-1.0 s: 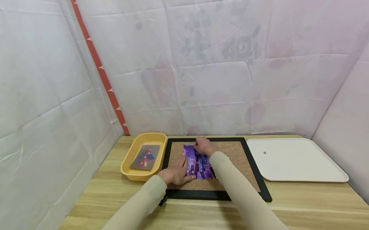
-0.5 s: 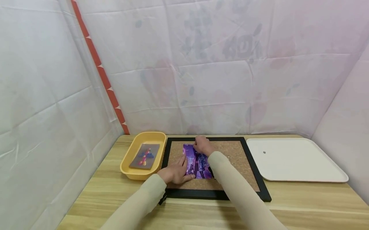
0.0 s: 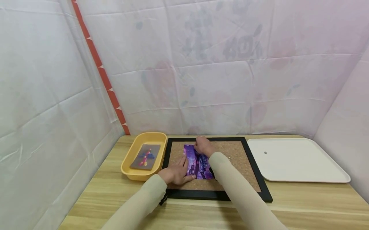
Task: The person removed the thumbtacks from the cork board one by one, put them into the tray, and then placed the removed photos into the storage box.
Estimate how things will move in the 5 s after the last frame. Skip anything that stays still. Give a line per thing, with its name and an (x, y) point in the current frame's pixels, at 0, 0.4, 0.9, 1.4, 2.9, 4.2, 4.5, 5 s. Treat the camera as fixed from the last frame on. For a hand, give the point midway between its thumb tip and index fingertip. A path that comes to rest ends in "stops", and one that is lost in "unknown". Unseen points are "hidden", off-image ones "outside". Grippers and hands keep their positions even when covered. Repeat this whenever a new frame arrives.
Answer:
small metal thumbtack: hidden hidden hidden hidden hidden (204, 146) (207, 148) (216, 149)
right hand: (200, 148) (201, 148) (200, 149) (200, 149) (200, 149) (207, 148) (211, 150) (221, 151)

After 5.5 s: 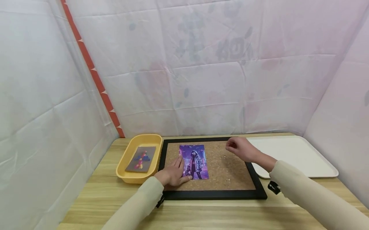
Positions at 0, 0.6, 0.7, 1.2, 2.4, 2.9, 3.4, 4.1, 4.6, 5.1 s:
small metal thumbtack: (226, 148) (240, 149) (242, 149) (251, 151) (260, 159) stops
right hand: (231, 150) (246, 150) (247, 150) (255, 152) (267, 160) (268, 160) (249, 154) (234, 152) (226, 151) (219, 149)

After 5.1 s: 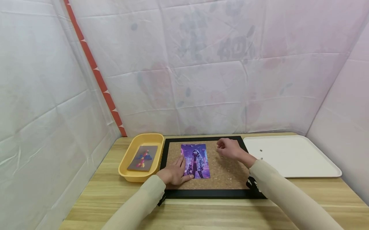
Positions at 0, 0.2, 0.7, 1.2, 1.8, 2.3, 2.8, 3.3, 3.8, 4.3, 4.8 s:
right hand: (221, 148) (219, 148) (214, 147) (211, 148) (210, 152) (209, 152) (210, 156) stops

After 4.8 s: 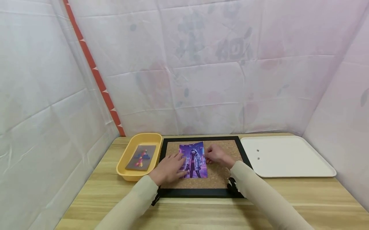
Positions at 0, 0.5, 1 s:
left hand: (190, 167) (183, 165) (168, 165)

